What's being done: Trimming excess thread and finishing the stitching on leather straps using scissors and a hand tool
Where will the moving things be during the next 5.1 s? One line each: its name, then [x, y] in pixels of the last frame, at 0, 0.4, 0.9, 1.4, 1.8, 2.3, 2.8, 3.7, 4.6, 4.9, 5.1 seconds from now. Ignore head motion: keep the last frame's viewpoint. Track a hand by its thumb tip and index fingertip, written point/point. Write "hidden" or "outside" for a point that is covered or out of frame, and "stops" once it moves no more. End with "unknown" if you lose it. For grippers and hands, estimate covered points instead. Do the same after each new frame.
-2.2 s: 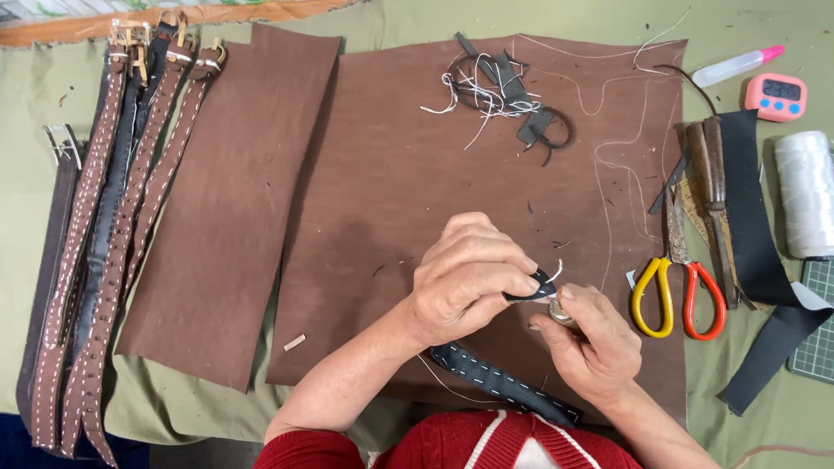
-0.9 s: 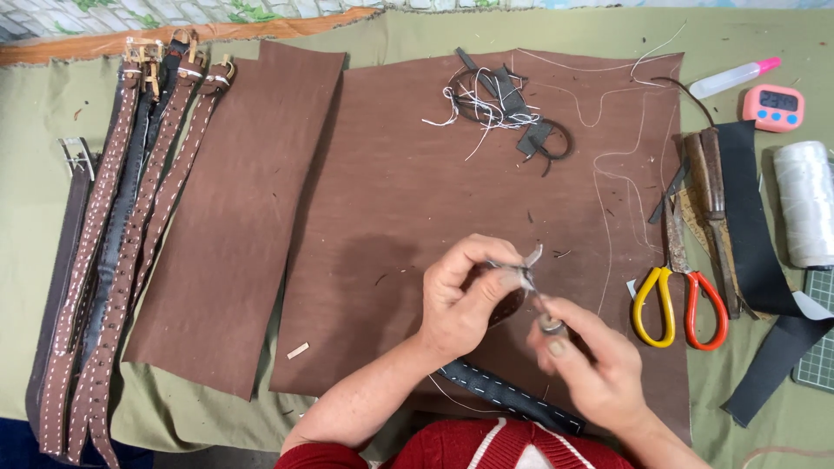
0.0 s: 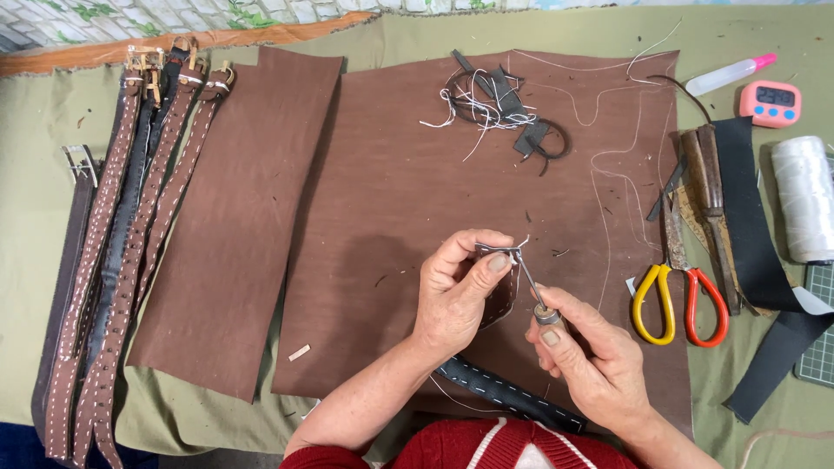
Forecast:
black leather strap with white stitching: [455, 369] [447, 364] [438, 356] [435, 354] [432, 349] [435, 348] [448, 342] [457, 340] [439, 351] stops
wooden-handled awl: [547, 315] [552, 315] [560, 316] [558, 297] [555, 305] [559, 306] [548, 305] [553, 308] [554, 323] [560, 314] [553, 331]
left hand: [504, 259]/[508, 245] [509, 269]/[507, 252] [509, 263]/[511, 252] [515, 263]/[510, 245] [513, 259]/[511, 249] [516, 260]/[516, 256] [508, 258]/[511, 257] [522, 255]/[523, 256] [516, 271]/[518, 274] [510, 269]/[520, 282] [514, 276]/[523, 291]
right hand: [548, 335]/[543, 291] [546, 332]/[548, 289] [564, 330]/[546, 294] [550, 315]/[556, 276] [571, 316]/[539, 302] [572, 316]/[545, 300] [547, 322]/[538, 295] [562, 323]/[547, 307] [569, 326]/[534, 317] [546, 329]/[566, 299] [571, 340]/[538, 320]

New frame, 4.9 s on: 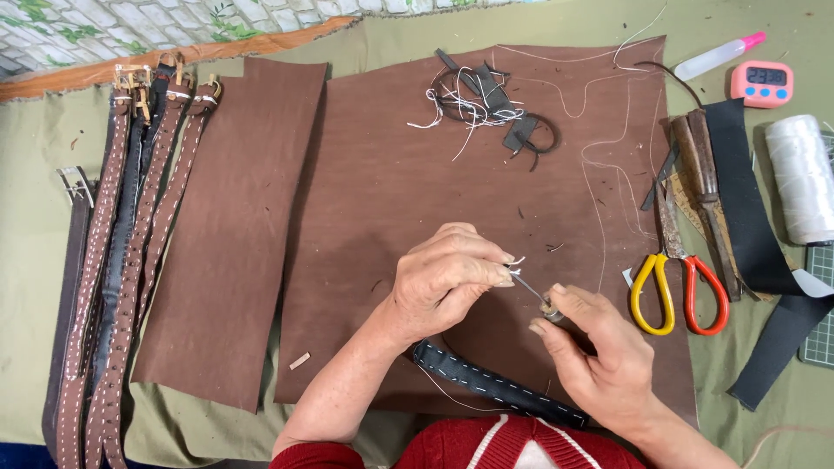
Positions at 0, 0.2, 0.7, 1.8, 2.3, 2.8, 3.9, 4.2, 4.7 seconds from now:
wooden-handled awl: [553, 310] [546, 328] [548, 337] [541, 300] [539, 302] [538, 298] [536, 298] [539, 313] [539, 310]
left hand: [496, 269]/[507, 282] [499, 276]/[508, 290] [506, 284]/[515, 297] [497, 251]/[497, 253] [493, 256]/[492, 262] [503, 262]/[482, 247] [498, 258]/[484, 260] [498, 267]/[485, 265] [497, 265]/[485, 262]
right hand: [539, 326]/[557, 295] [564, 336]/[530, 317] [563, 343]/[535, 326] [543, 322]/[537, 286] [555, 319]/[525, 301] [554, 318]/[531, 287] [534, 327]/[544, 283] [559, 339]/[519, 306] [560, 336]/[516, 306]

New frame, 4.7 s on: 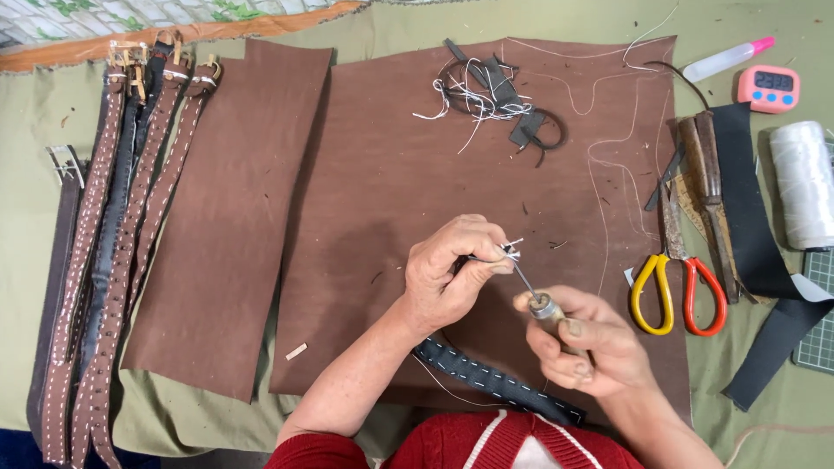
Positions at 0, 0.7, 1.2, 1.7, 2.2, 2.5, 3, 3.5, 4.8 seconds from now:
black leather strap with white stitching: [433, 352] [430, 351] [429, 351] [429, 352] [430, 351] [430, 353] [438, 357] [456, 341] [486, 253]
wooden-handled awl: [545, 307] [548, 295] [541, 295] [543, 291] [548, 284] [545, 291] [542, 285] [553, 246] [585, 186]
left hand: [507, 260]/[495, 257] [509, 244]/[501, 235] [507, 246]/[495, 241] [512, 250]/[494, 239] [506, 237]/[495, 233] [504, 240]/[494, 240] [500, 246]/[489, 245] [528, 198]/[512, 168] [565, 128]/[548, 95]
right hand: [565, 334]/[521, 303] [557, 314]/[519, 290] [559, 318]/[515, 298] [541, 319]/[529, 272] [549, 308]/[553, 267] [548, 309]/[543, 270] [535, 304]/[547, 270] [565, 264]/[557, 221] [603, 198]/[565, 172]

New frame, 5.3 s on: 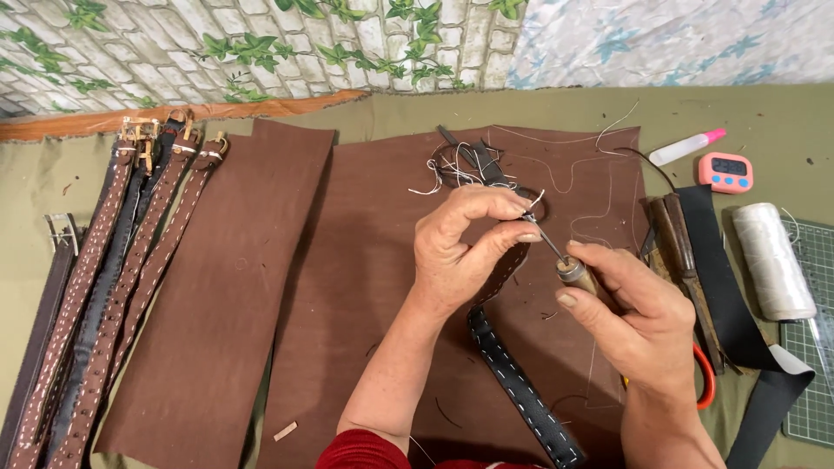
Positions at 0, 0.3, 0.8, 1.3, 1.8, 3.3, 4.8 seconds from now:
black leather strap with white stitching: [481, 324] [478, 327] [472, 324] [477, 318] [479, 314] [468, 313] [462, 315]
wooden-handled awl: [571, 270] [561, 276] [539, 278] [550, 290] [560, 292] [559, 275] [553, 242]
left hand: [537, 229]/[513, 217] [527, 231]/[512, 222] [509, 229]/[496, 221] [528, 236]/[509, 224] [540, 233]/[528, 231] [518, 223]/[518, 227] [503, 198]/[494, 195]
right hand: [563, 295]/[575, 250] [571, 286]/[555, 242] [548, 293]/[528, 234] [562, 283]/[536, 214] [557, 287]/[540, 213] [545, 288]/[552, 243] [548, 260]/[566, 229]

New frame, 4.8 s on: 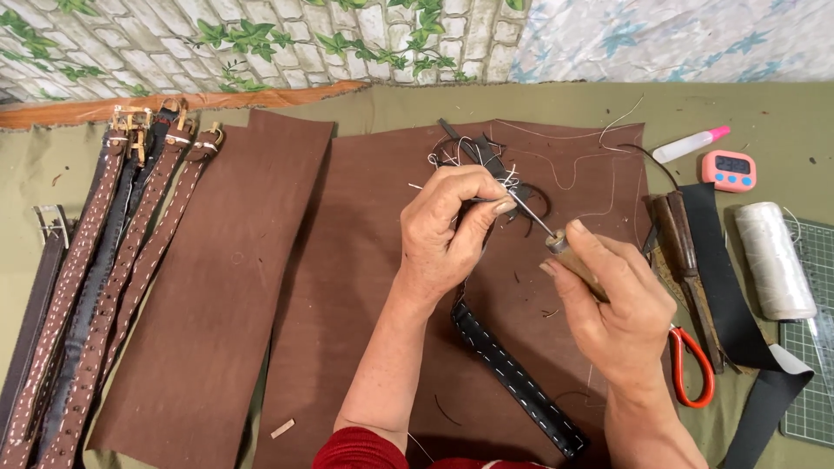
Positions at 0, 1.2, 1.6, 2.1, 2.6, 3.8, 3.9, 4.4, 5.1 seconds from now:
wooden-handled awl: [558, 242] [543, 241] [545, 255] [559, 249] [556, 246] [548, 258] [544, 260] [537, 263] [545, 251]
left hand: [508, 198]/[499, 194] [502, 197]/[492, 185] [502, 202]/[493, 193] [511, 205]/[492, 192] [509, 202]/[493, 195] [504, 208]/[494, 207] [509, 209]/[500, 205] [503, 210]/[496, 207] [504, 198]/[490, 175]
right hand: [552, 261]/[572, 230] [547, 274]/[558, 231] [572, 271]/[534, 243] [593, 260]/[565, 226] [547, 270]/[570, 234] [553, 277]/[562, 245] [564, 265]/[535, 261] [555, 273]/[530, 261] [566, 258]/[531, 250]

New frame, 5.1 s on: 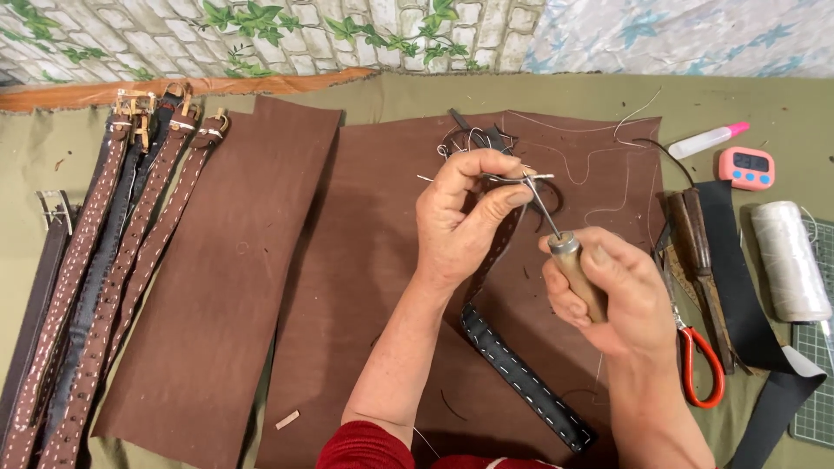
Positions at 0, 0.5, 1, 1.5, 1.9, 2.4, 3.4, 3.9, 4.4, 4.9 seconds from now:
black leather strap with white stitching: [473, 320] [474, 316] [447, 309] [440, 306] [446, 312] [476, 293] [479, 290] [489, 301] [502, 330] [503, 333]
wooden-handled awl: [564, 245] [572, 247] [573, 270] [566, 263] [561, 261] [565, 232] [557, 242] [556, 243] [548, 250] [552, 250]
left hand: [524, 189]/[510, 165] [498, 185]/[508, 164] [497, 203]/[495, 219] [513, 217]/[501, 230] [485, 201]/[488, 209] [481, 171]/[493, 193] [495, 165]/[493, 220] [508, 163]/[518, 212] [500, 178]/[520, 221] [501, 183]/[521, 228]
right hand: [586, 253]/[548, 244] [581, 264]/[572, 236] [584, 290]/[575, 254] [577, 282]/[569, 249] [586, 277]/[558, 253] [551, 256]/[585, 224] [545, 273]/[577, 233] [553, 258]/[568, 223] [564, 268]/[550, 236] [565, 268]/[554, 239]

